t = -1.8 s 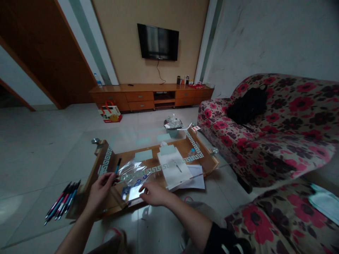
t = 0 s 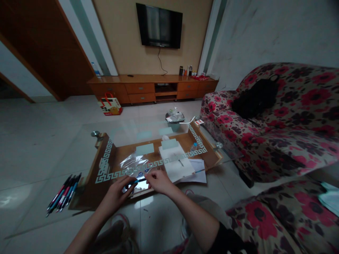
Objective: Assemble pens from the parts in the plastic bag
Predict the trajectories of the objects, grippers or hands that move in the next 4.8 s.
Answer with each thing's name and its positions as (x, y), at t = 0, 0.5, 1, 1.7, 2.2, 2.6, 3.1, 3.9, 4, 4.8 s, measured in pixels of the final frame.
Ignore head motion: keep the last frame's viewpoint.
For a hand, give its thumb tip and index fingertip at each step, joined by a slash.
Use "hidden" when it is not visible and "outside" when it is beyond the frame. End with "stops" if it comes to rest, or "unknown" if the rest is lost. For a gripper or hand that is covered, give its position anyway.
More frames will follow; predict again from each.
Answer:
blue pen with black grip: (139, 179) (137, 172) (141, 169) stops
left hand: (135, 187)/(137, 182) (128, 177)/(128, 171) (128, 177)/(129, 172) (129, 174)/(132, 170) (128, 177)/(131, 171) (124, 176)/(127, 169) (126, 177)/(127, 171) stops
right hand: (145, 175)/(146, 184) (150, 167)/(149, 175) (154, 163)/(153, 169) stops

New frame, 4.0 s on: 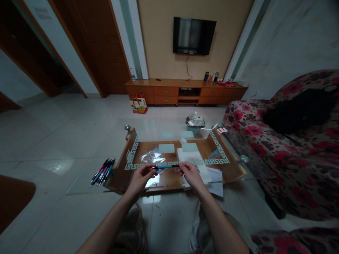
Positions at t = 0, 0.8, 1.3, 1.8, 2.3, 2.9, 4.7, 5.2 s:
blue pen with black grip: (166, 167) (166, 167) (166, 167) (167, 169) (166, 171) (166, 172) (152, 171) (152, 172)
left hand: (156, 171)/(155, 167) (156, 172)/(155, 167) (155, 171)/(155, 167) (156, 170)/(158, 169) (160, 172)/(161, 169) (162, 173)/(163, 172) (153, 176)/(156, 173) (153, 176)/(156, 172)
right hand: (180, 164)/(179, 169) (181, 164)/(179, 168) (181, 164)/(179, 169) (181, 162)/(180, 170) (180, 164)/(181, 180) (179, 164)/(178, 178) unknown

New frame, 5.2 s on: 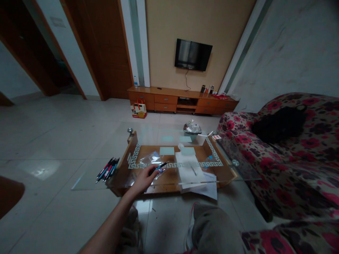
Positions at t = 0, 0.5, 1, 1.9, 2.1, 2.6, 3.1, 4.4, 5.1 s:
blue pen with black grip: (158, 167) (160, 168) (152, 158) (163, 161) (162, 162) (161, 162) (160, 163) (157, 169) (157, 169)
black smartphone: hidden hidden (178, 158) (175, 166) (175, 166) (175, 166) (175, 167) (170, 173) (170, 173)
left hand: (159, 171)/(161, 168) (160, 171)/(162, 168) (155, 161)/(154, 160) (166, 164)/(167, 163) (165, 164)/(168, 163) (164, 165)/(167, 162) (164, 165)/(167, 162) (164, 166)/(164, 157) (164, 167)/(166, 158)

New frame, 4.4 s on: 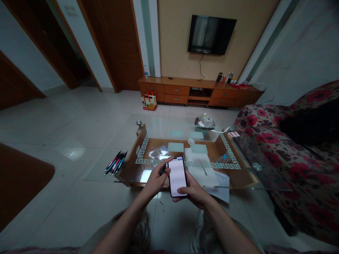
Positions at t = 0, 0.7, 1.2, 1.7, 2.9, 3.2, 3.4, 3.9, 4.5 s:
right hand: (179, 191)/(177, 169) (179, 192)/(177, 170) (181, 181)/(179, 168) (184, 179)/(182, 164) (185, 173)/(183, 163) (183, 177)/(182, 165) (181, 181)/(179, 167) stops

